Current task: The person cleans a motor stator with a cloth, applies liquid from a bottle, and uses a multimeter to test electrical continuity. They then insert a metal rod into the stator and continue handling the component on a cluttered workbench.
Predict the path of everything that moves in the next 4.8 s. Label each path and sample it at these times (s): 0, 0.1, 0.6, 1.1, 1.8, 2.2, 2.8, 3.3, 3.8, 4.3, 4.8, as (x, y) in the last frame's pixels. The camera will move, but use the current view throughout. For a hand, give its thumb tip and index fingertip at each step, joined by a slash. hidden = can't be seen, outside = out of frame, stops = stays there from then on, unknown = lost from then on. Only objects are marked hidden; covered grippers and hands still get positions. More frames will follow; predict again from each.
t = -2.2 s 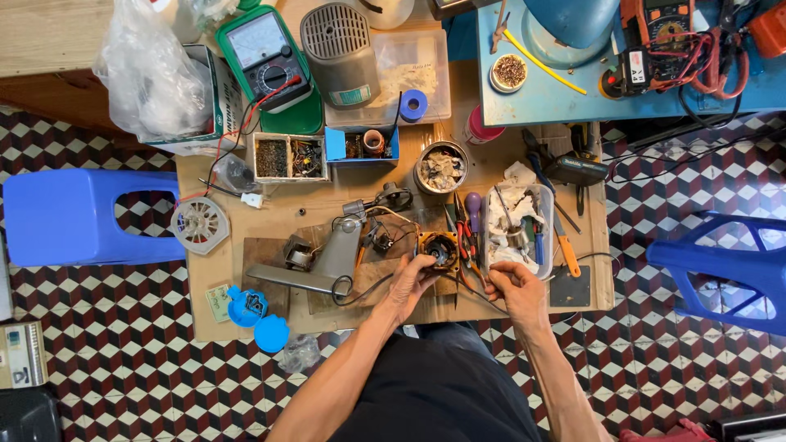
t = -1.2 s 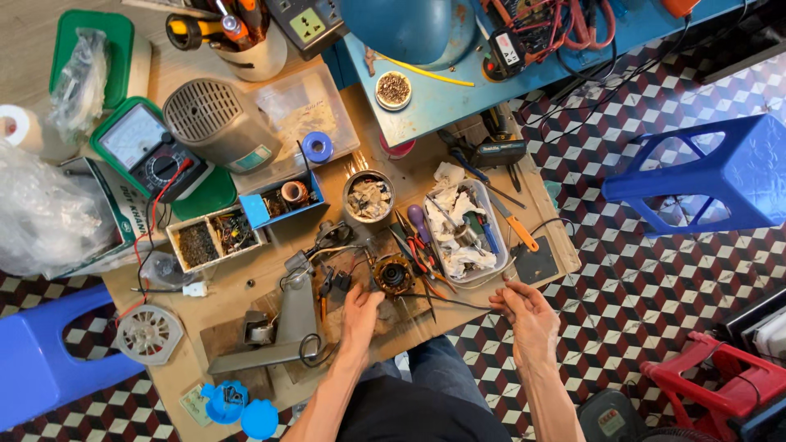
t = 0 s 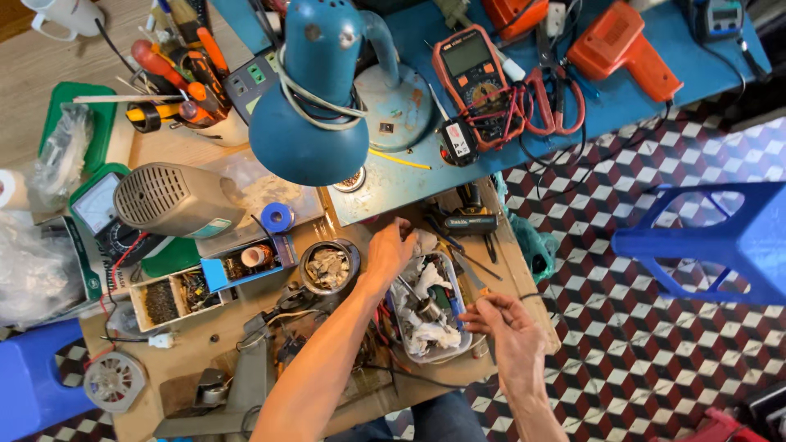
crumpled white cloth scrap: (424, 241) (423, 223) (422, 245) (437, 289) (495, 346) (545, 344) (583, 360) (614, 372) (625, 344) (658, 342) (652, 349)
left hand: (416, 230)/(407, 220) (427, 213)/(411, 193) (411, 244)/(408, 243) (423, 290)/(420, 282) (476, 348)/(485, 328) (524, 336)/(529, 325) (566, 351)/(548, 324) (596, 371)/(575, 337) (598, 343)/(594, 329) (624, 338)/(605, 309) (627, 339)/(623, 325)
right hand: (486, 302)/(481, 297) (480, 288)/(475, 284) (459, 264)/(455, 259) (468, 304)/(463, 295) (505, 335)/(497, 321) (565, 347)/(545, 329) (605, 376)/(585, 357) (639, 379)/(618, 369) (652, 360)/(637, 351) (716, 352)/(701, 339) (699, 351)/(666, 344)

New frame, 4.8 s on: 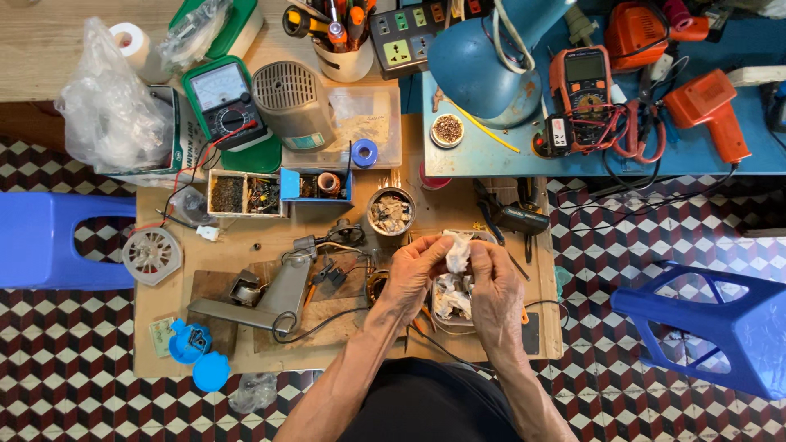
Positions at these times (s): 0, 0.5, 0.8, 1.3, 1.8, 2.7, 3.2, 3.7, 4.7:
crumpled white cloth scrap: (458, 252) (463, 251) (455, 251) (457, 266) (455, 264) (461, 268) (456, 275) (421, 327) (479, 334)
left hand: (444, 241)/(452, 239) (449, 250)/(455, 247) (444, 247)/(459, 245) (447, 256)/(460, 253) (446, 260)/(458, 254) (447, 261)/(458, 261) (449, 265)/(459, 267) (413, 316)/(419, 328) (480, 347)/(476, 299)
right hand: (478, 249)/(468, 250) (463, 267)/(469, 258) (453, 278)/(458, 264) (473, 262)/(476, 256) (469, 261)/(466, 257) (472, 271)/(473, 259) (463, 279)/(466, 265) (458, 310)/(453, 309) (496, 337)/(494, 331)

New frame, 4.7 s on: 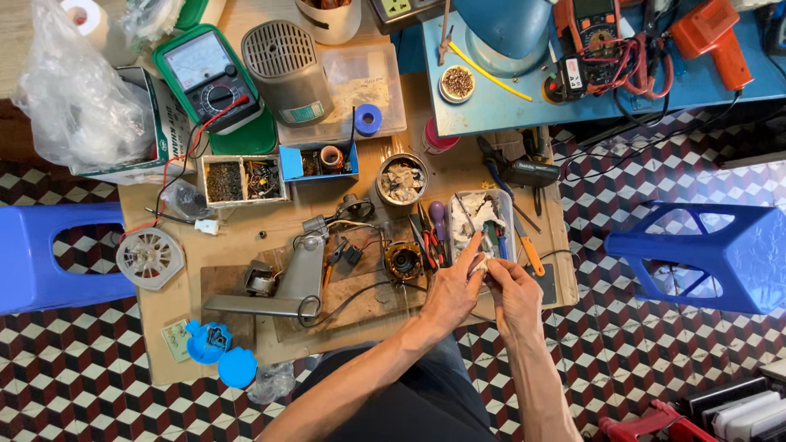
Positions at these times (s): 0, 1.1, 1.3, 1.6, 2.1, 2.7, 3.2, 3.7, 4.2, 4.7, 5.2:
copper-wound motor stator: (404, 260) (404, 260) (404, 260) (404, 260) (404, 260) (404, 260) (404, 260) (404, 260) (404, 260) (432, 274) (444, 267)
crumpled white cloth scrap: (479, 263) (468, 239) (479, 240) hidden hidden hidden hidden hidden hidden hidden hidden
clear oil bottle with green cap: hidden hidden hidden hidden outside outside outside (661, 193) (525, 289) (502, 341) (498, 313)
left hand: (483, 271)/(474, 229) (458, 248)/(460, 239) (473, 242)/(478, 237) (459, 207)/(460, 206) (441, 181)/(438, 182) (439, 186)/(437, 186) (450, 139)/(446, 140) (476, 103)/(475, 99) (384, 290)/(370, 284) (406, 268)/(392, 257) (415, 273)/(407, 269)
right hand: (495, 265)/(492, 261) (480, 243)/(472, 246) (485, 245)/(475, 245) (528, 215)/(520, 202) outside outside outside (628, 211)/(649, 196) (523, 301)/(511, 275) (504, 352)/(502, 327) (503, 341)/(514, 313)

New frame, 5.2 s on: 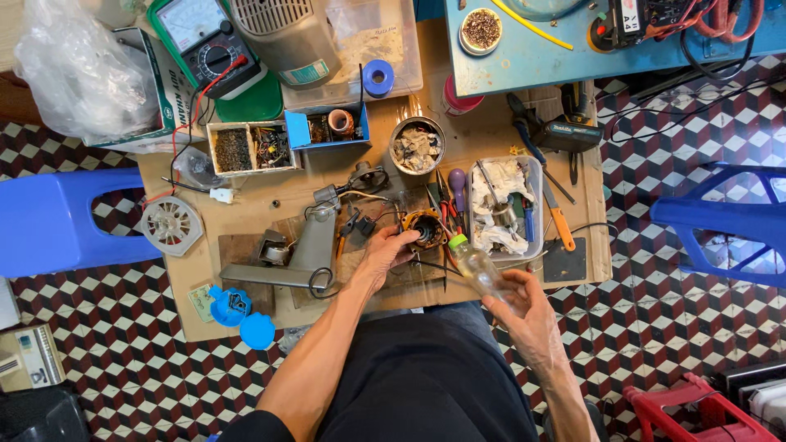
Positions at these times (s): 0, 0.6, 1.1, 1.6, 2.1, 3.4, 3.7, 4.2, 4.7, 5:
copper-wound motor stator: (422, 230) (412, 207) (401, 187) (407, 186) (411, 182) (418, 188) (419, 190) stops
clear oil bottle with green cap: (483, 273) (499, 246) (460, 194) (455, 193) (447, 198) (451, 207) stops
left hand: (415, 234)/(409, 230) (405, 224)/(389, 211) (403, 205)/(380, 190) (408, 203)/(387, 186) (413, 201)/(391, 185) (414, 206)/(395, 188) (417, 208)/(397, 188) (419, 211)/(399, 189) (424, 214)/(395, 191) (426, 213)/(396, 189)
right hand: (487, 298)/(503, 273) (501, 267)/(531, 244) (455, 204)/(486, 182) (444, 207)/(474, 180) (436, 212)/(470, 186) (444, 217)/(479, 190) (446, 217)/(481, 192) (447, 220)/(480, 192) (447, 215)/(481, 190) (447, 212)/(481, 186)

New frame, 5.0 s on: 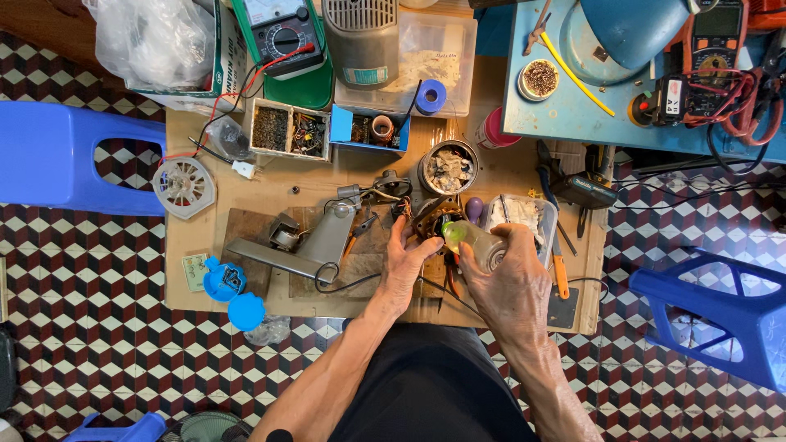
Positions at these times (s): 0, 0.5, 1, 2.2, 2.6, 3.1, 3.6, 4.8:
copper-wound motor stator: (440, 221) (441, 221) (442, 223) (443, 223) (444, 224) (440, 254) (418, 268) (434, 264)
clear oil bottle with green cap: (475, 244) (478, 245) (481, 249) (480, 246) (478, 247) (551, 286) (634, 163) (631, 134)
left hand: (439, 242)/(412, 212) (440, 242)/(414, 214) (438, 242)/(417, 216) (443, 243)/(416, 216) (441, 243)/(416, 217) (426, 265)/(406, 235) (401, 276)/(381, 254) (417, 278)/(403, 259)
right hand: (463, 247)/(498, 231) (465, 249)/(502, 234) (470, 254)/(506, 241) (469, 250)/(504, 237) (467, 248)/(501, 237) (597, 319)/(578, 294) (588, 164)/(628, 148) (558, 151)/(562, 140)

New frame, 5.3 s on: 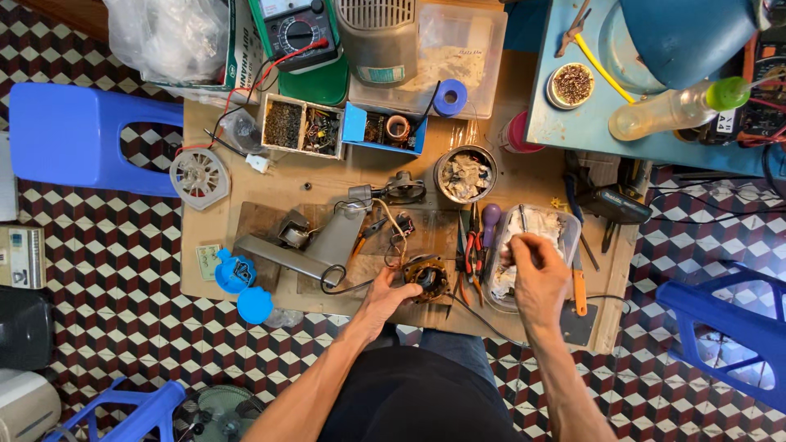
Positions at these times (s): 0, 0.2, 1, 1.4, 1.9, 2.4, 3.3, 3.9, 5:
copper-wound motor stator: (426, 277) (437, 274) (436, 282) (470, 334) (470, 334) (470, 334) hidden hidden hidden
metal rotor with shaft: (525, 268) (525, 268) (525, 268) (525, 268) (526, 284) (528, 304) (517, 323) (500, 296) (511, 294)
left hand: (417, 287)/(408, 268) (428, 283)/(421, 262) (416, 284)/(410, 271) (467, 321)/(474, 298) (499, 293)/(519, 290) (510, 313)/(539, 299) (513, 340)/(513, 305) (504, 319)/(507, 275) (507, 316)/(521, 265)
right hand: (517, 241)/(515, 238) (522, 280)/(520, 276) (562, 320)/(560, 319) (543, 349)/(541, 347) (526, 374)/(523, 369) (550, 375)/(545, 370) (577, 326)/(576, 321) (562, 296)/(559, 289) (544, 297)/(536, 290)

